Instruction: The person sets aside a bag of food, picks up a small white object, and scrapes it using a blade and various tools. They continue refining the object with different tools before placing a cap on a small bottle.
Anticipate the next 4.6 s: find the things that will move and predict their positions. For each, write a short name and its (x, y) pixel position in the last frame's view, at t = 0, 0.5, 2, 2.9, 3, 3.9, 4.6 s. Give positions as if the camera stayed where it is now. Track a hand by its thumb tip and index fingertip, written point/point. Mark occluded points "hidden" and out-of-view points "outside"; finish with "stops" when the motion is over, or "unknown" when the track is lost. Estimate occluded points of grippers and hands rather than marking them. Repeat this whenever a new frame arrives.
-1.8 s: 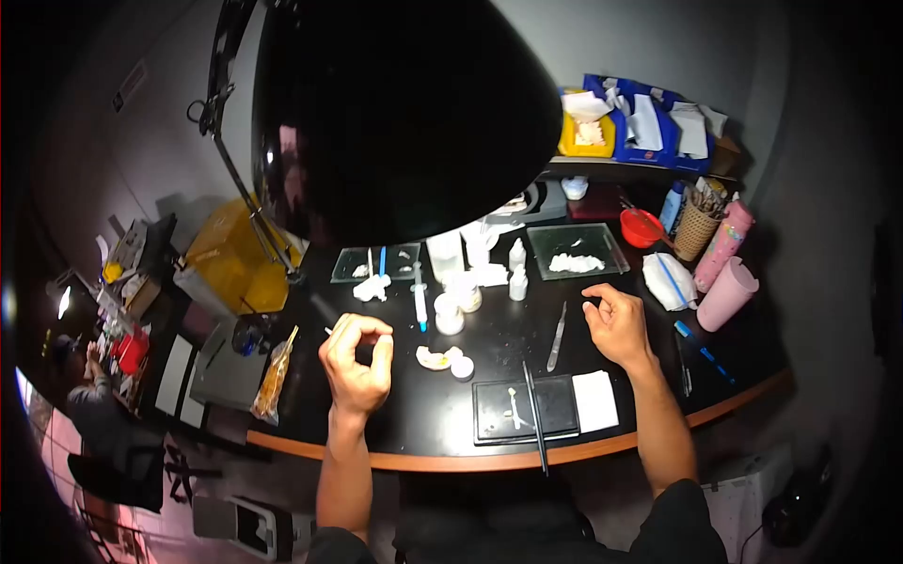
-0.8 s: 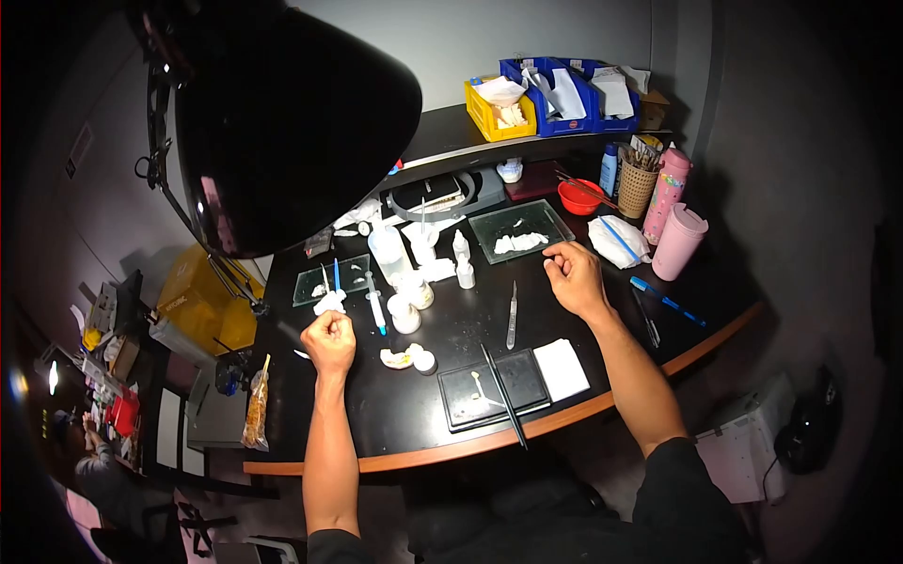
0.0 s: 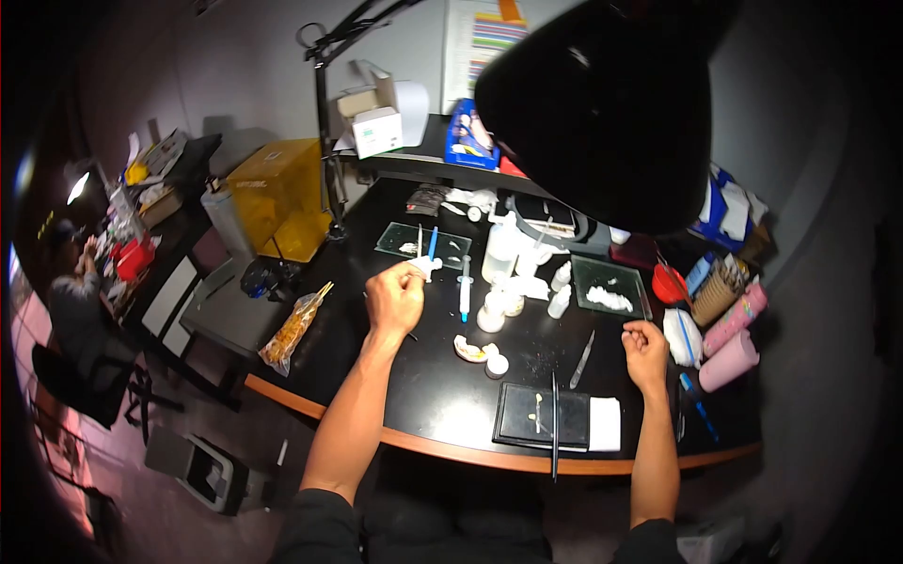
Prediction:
clear plastic bag of food with sticks: (292, 331) (292, 331) (292, 331) (287, 315) (293, 304) (336, 274) (330, 263)
left hand: (415, 274)/(421, 276) (439, 286)/(431, 298) (451, 293)/(441, 306) (311, 304)/(299, 302) (310, 294)/(299, 292) (347, 271)/(343, 264) (335, 254)/(339, 258)
right hand: (625, 335)/(626, 330) (618, 339)/(618, 335) (621, 339)/(621, 335) (611, 342)/(609, 338) (613, 342)/(611, 339) (611, 345)/(610, 341) (621, 339)/(621, 335)

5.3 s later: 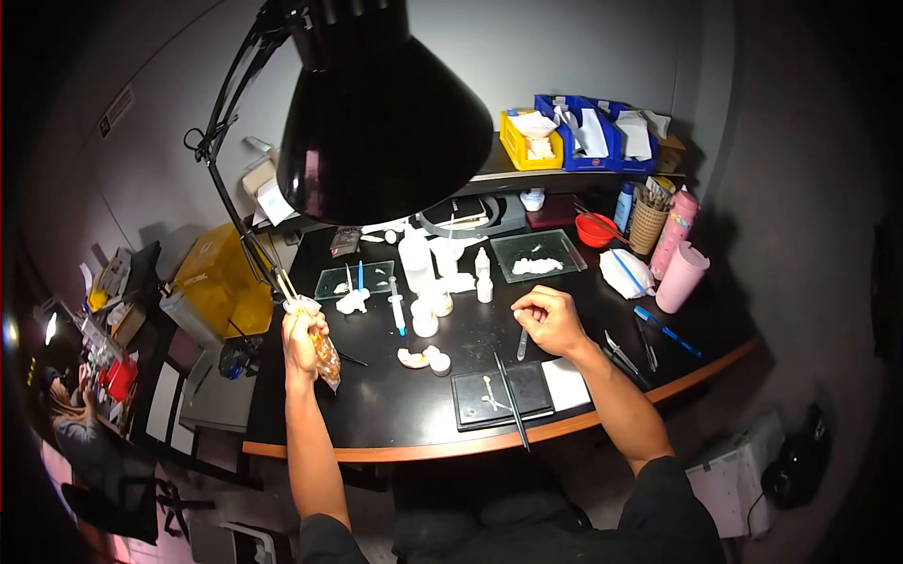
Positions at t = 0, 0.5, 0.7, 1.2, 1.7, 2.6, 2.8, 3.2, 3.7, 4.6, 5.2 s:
clear plastic bag of food with sticks: (322, 350) (327, 339) (312, 291) hidden hidden hidden hidden hidden hidden hidden (382, 225)
left hand: (308, 311)/(312, 312) (313, 296)/(322, 302) (320, 283)/(326, 290) (372, 239)/(367, 229) (387, 234)/(383, 231) (404, 210)/(401, 204) (406, 214)/(404, 208) (408, 218)/(404, 212) (407, 221)/(400, 212) (338, 273)/(341, 271) (328, 311)/(325, 320)
right hand: (520, 313)/(518, 309) (525, 310)/(523, 306) (526, 310)/(522, 306) (525, 313)/(523, 310) (526, 315)/(522, 311) (528, 316)/(525, 312) (527, 317)/(525, 313) (529, 318)/(525, 313) (531, 319)/(528, 313) (539, 304)/(536, 300) (540, 303)/(538, 302)

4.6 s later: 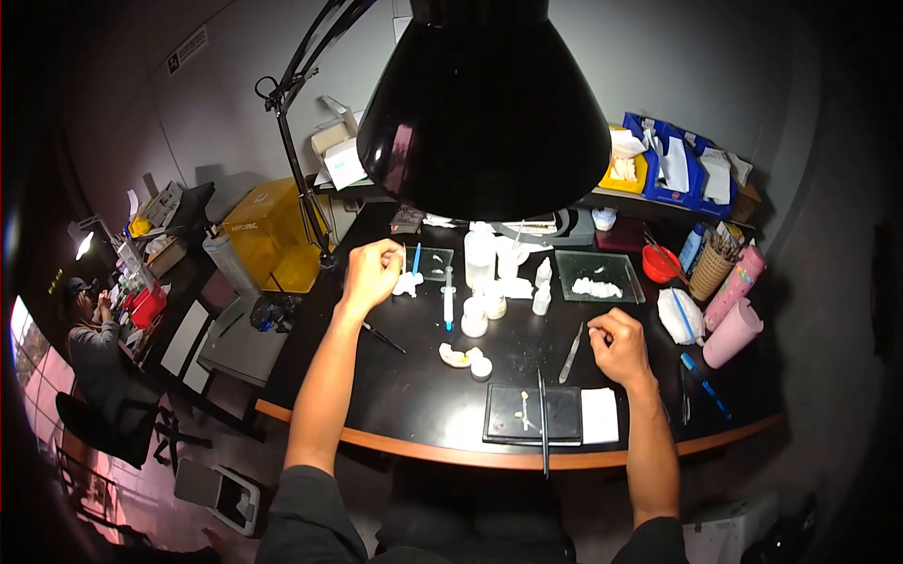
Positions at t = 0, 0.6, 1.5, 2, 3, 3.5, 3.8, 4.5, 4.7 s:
black tweezers with curved white tips: (382, 338) (382, 338) (382, 338) (376, 334) (344, 283) (353, 274) (347, 273) (338, 268) (339, 268)
left hand: (397, 253)/(399, 251) (377, 289)/(372, 297) (357, 333)/(363, 312) (368, 339)/(373, 328) (338, 262)/(355, 259) (355, 277)/(368, 260) (348, 268)/(360, 259) (340, 261)/(353, 275) (339, 261)/(350, 278)

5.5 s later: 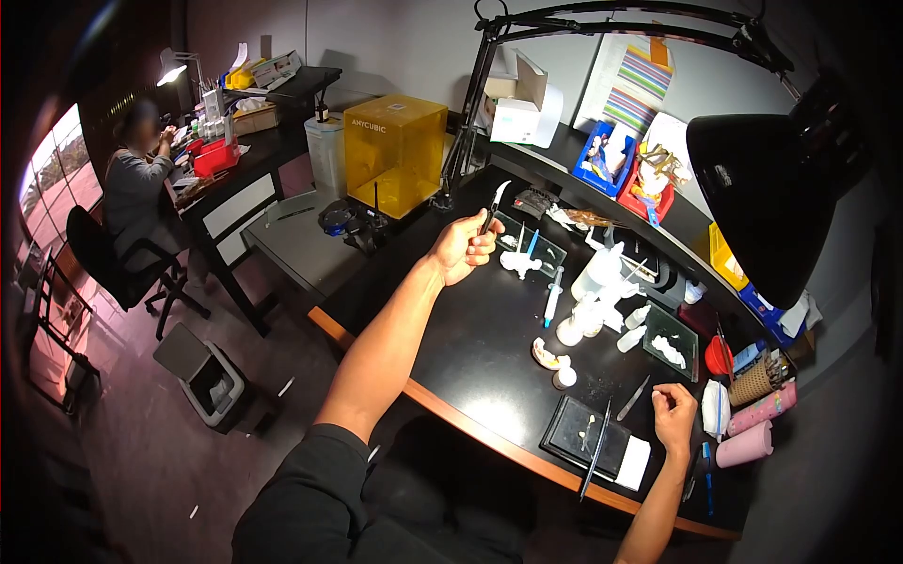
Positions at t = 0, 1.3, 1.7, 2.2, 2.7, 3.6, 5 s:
black tweezers with curved white tips: (487, 221) (494, 214) (525, 247) (587, 342) (592, 376) (590, 373) (593, 366)
left hand: (483, 208)/(499, 230) (491, 210)/(495, 235) (525, 246)/(524, 250) (588, 344)/(582, 340) (588, 364)/(590, 362) (591, 369)/(588, 360) (587, 373)/(599, 348)
right hand: (659, 392)/(657, 391) (660, 392)/(659, 391) (656, 392)/(655, 390) (630, 387)/(643, 372) (622, 400)/(635, 389) (610, 407)/(623, 384) (618, 399)/(627, 378)

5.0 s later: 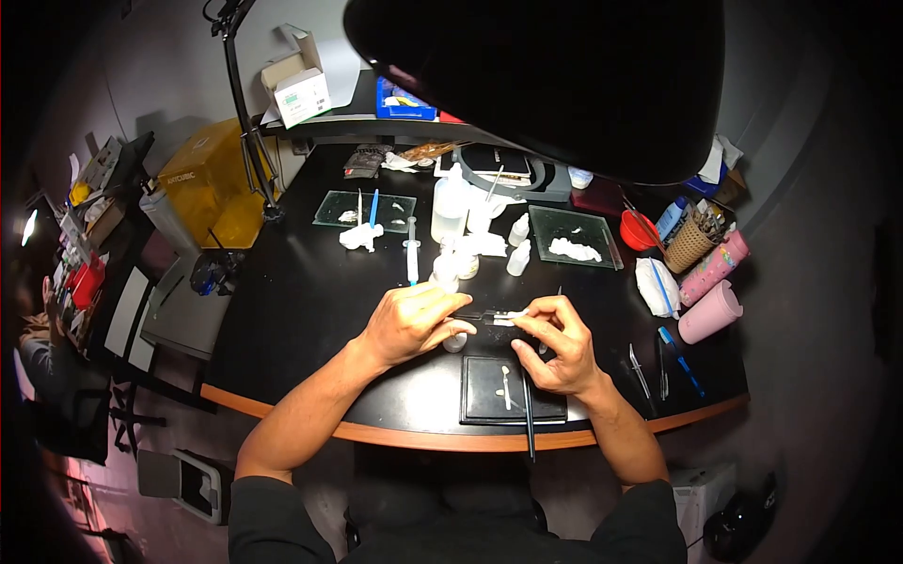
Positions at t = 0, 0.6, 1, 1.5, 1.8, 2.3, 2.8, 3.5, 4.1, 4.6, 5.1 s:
black tweezers with curved white tips: (474, 317) (473, 320) (474, 323) (469, 318) (464, 306) (403, 260) (394, 252) (388, 255) (391, 259) stops
left hand: (468, 330)/(466, 299) (461, 327)/(452, 317) (461, 331)/(453, 322) (458, 325)/(447, 320) (454, 314)/(448, 304) (401, 254)/(416, 276) (381, 239)/(406, 269) (373, 235)/(386, 278) (372, 236)/(406, 280) (376, 238)/(411, 280) (385, 242)/(411, 279)
right hand: (519, 343)/(515, 319) (519, 341)/(518, 319) (520, 343)/(518, 322) (540, 322)/(541, 304) (536, 324)/(535, 306) (537, 324)/(534, 307) (535, 327)/(531, 311) stops

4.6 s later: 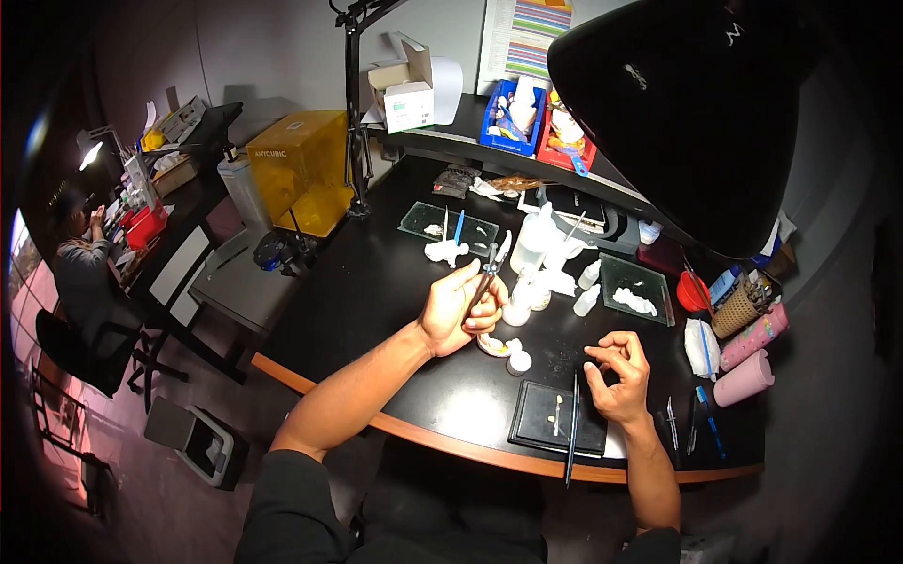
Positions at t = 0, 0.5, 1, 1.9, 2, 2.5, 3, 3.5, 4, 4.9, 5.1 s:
black tweezers with curved white tips: (485, 279) (486, 281) (499, 275) (533, 312) (545, 312) (563, 321) (582, 328) (584, 335) stops
left hand: (473, 256)/(499, 300) (480, 261)/(499, 299) (496, 272)/(498, 300) (532, 320)/(526, 312) (548, 318)/(543, 309) (549, 291)/(577, 297) (568, 315)/(580, 299) (571, 314)/(577, 301) (574, 328)/(580, 305) (578, 341)/(584, 306) (579, 342)/(585, 308)
right hand: (590, 365)/(590, 350) (590, 365)/(590, 351) (586, 369)/(587, 356) (594, 351)/(602, 324) (596, 344)/(611, 309) (570, 358)/(578, 334) (584, 346)/(586, 343) (580, 345)/(591, 339) (585, 346)/(593, 343) (592, 347)/(595, 355) (592, 347)/(595, 355)

